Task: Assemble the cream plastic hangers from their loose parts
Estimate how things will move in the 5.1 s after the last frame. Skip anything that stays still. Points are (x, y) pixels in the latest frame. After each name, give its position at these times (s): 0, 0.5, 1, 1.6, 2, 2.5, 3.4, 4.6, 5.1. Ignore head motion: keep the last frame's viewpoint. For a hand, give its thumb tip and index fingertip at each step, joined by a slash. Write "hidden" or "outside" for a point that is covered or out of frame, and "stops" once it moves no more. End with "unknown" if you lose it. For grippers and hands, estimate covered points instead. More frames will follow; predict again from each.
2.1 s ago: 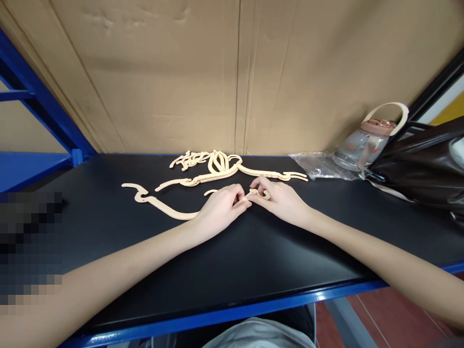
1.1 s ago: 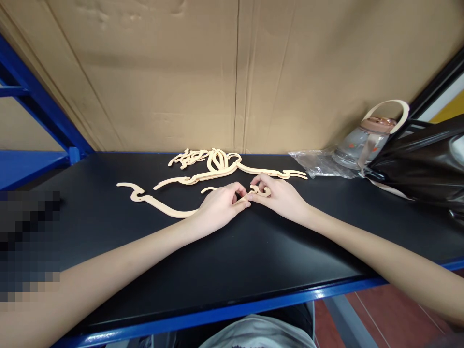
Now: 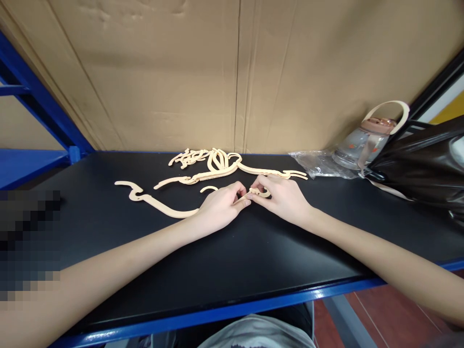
cream plastic hanger: (193, 213) (193, 213) (198, 206) (202, 207) (202, 206) (203, 205) (200, 204) (201, 203) (203, 201)
left hand: (250, 201)/(245, 201) (250, 201)/(245, 202) (252, 205)/(247, 206) (255, 204)/(249, 207) (257, 205)/(250, 209) (258, 205)/(252, 208) (252, 201)/(251, 201) (254, 203)/(252, 204) (256, 202)/(257, 200)
right hand: (249, 194)/(256, 192) (250, 195)/(258, 196) (250, 198)/(259, 202) (251, 199)/(258, 203) (252, 201)/(259, 204) (261, 207)/(263, 202) (255, 197)/(261, 193) (256, 200)/(263, 202) (251, 198)/(265, 200)

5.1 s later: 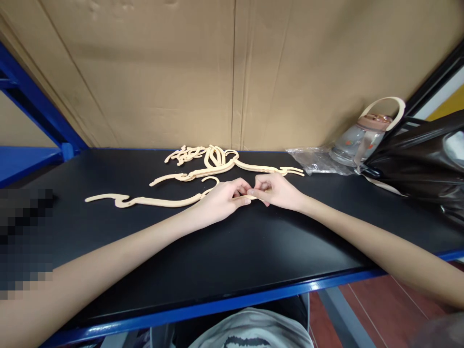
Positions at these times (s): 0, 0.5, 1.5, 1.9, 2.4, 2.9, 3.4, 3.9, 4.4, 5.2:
cream plastic hanger: (199, 197) (198, 197) (197, 197) (196, 197) (192, 198) (193, 199) (191, 200) (233, 138) (233, 156) (234, 157)
cream hanger end piece: (260, 196) (258, 196) (264, 192) (264, 190) (259, 190) (259, 189) (280, 172) hidden hidden hidden
left hand: (252, 198)/(253, 196) (252, 200)/(250, 200) (253, 197)/(248, 201) (252, 195)/(253, 197) (252, 195)/(252, 195) (250, 192)/(247, 193) (242, 191)/(253, 173) (196, 158)/(192, 155) (194, 168)/(192, 169) (195, 175)/(192, 168)
right hand: (247, 194)/(261, 196) (247, 197)/(261, 198) (257, 195)/(253, 191) (257, 194)/(251, 189) (249, 191)/(250, 191) (246, 191)/(249, 191) (261, 178)/(261, 177) (278, 154)/(277, 156) (272, 166)/(275, 170) (271, 167)/(275, 171)

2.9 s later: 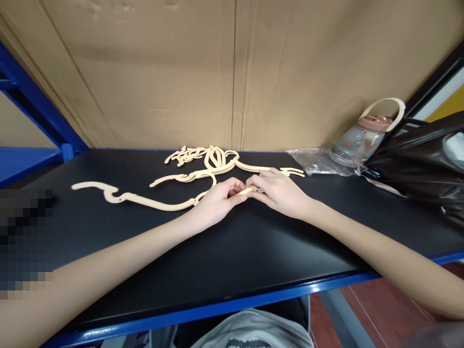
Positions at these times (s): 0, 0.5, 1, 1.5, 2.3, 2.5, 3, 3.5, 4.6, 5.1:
cream plastic hanger: (194, 201) (192, 202) (234, 139) (234, 157) stops
cream hanger end piece: (260, 190) (280, 173) hidden hidden hidden hidden hidden hidden hidden hidden
left hand: (251, 194)/(248, 194) (243, 193)/(254, 174) (197, 160)/(193, 157) (194, 169)/(193, 171) (196, 177)/(193, 170) (195, 177)/(193, 168) (193, 177)/(192, 172) (193, 177)/(192, 172) (177, 159)/(178, 162) unknown
right hand: (247, 193)/(250, 193) (262, 180)/(262, 178) (278, 155)/(277, 157) (272, 167)/(276, 171) (271, 168)/(275, 172) (269, 171)/(274, 174) (272, 175)/(276, 173) (272, 174)/(276, 172) (263, 178)/(263, 173) (263, 179)/(262, 175)

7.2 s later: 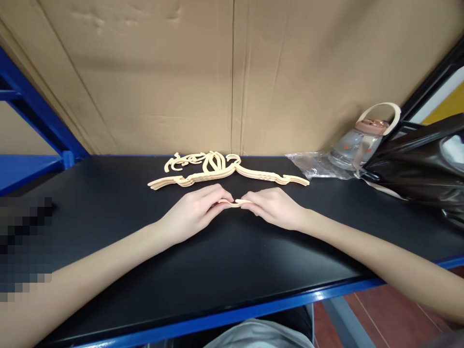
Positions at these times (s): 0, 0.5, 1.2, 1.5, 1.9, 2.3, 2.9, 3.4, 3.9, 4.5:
cream hanger end piece: (235, 203) (240, 203) (241, 202) (241, 204) (242, 206) (239, 216) stops
cream hanger hook: (171, 163) (171, 163) (171, 163) (173, 166) (173, 167) (171, 170) (170, 169) (156, 153) (223, 207) (225, 211)
left hand: (227, 205)/(231, 205) (173, 157)/(174, 158) (169, 174)/(166, 173) (169, 171)/(172, 168) (172, 171)/(171, 172) (174, 173)/(167, 172) (170, 170)/(170, 174) (134, 142)/(143, 149) (222, 186)/(213, 199) (222, 191)/(216, 200)

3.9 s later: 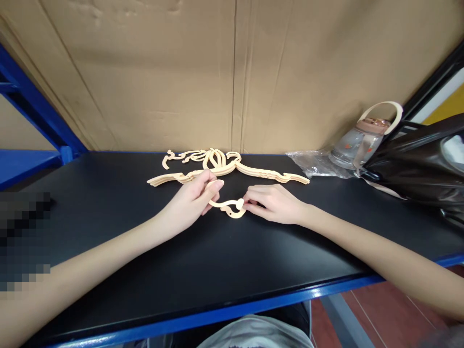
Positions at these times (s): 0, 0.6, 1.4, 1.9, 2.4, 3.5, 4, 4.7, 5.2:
cream hanger hook: (223, 203) (226, 206) (227, 203) (232, 199) stops
cream hanger end piece: hidden hidden (166, 161) (167, 159) (166, 159) (169, 158) (168, 157) (210, 183) (225, 220)
left hand: (223, 182)/(213, 195) (222, 187)/(216, 196) (163, 173)/(163, 169) (165, 170)/(167, 169) (166, 166)/(164, 169) (168, 158)/(174, 158) (172, 165)/(175, 166) (199, 161)/(207, 169) (221, 195)/(218, 202)
right hand: (245, 207)/(246, 207) (242, 204)/(248, 210) (247, 198)/(253, 206) (247, 199)/(253, 206) (246, 200)/(252, 207) (246, 200)/(252, 207) (246, 201)/(253, 207) (246, 201)/(256, 209) (244, 201)/(259, 210)

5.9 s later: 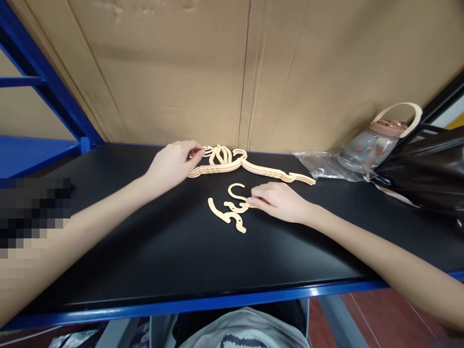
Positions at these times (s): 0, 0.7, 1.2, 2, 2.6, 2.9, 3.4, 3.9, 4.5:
pair of cream hanger arms: (215, 155) (217, 154) (216, 145) (208, 181) (209, 186) (203, 190) stops
left hand: (203, 153)/(203, 155) (222, 157)/(215, 160) (226, 148)/(212, 151) (211, 187)/(210, 178) (212, 189)/(207, 188) (216, 181)/(208, 178) (201, 169)/(200, 172) (204, 170)/(201, 173) (207, 170)/(201, 170)
right hand: (247, 200)/(262, 208) (249, 201)/(263, 207) (249, 202)/(262, 206) (249, 202)/(263, 207) (249, 201)/(264, 206) (253, 188)/(266, 196) (271, 175)/(272, 171) (273, 172)/(274, 173) (272, 170)/(274, 173)

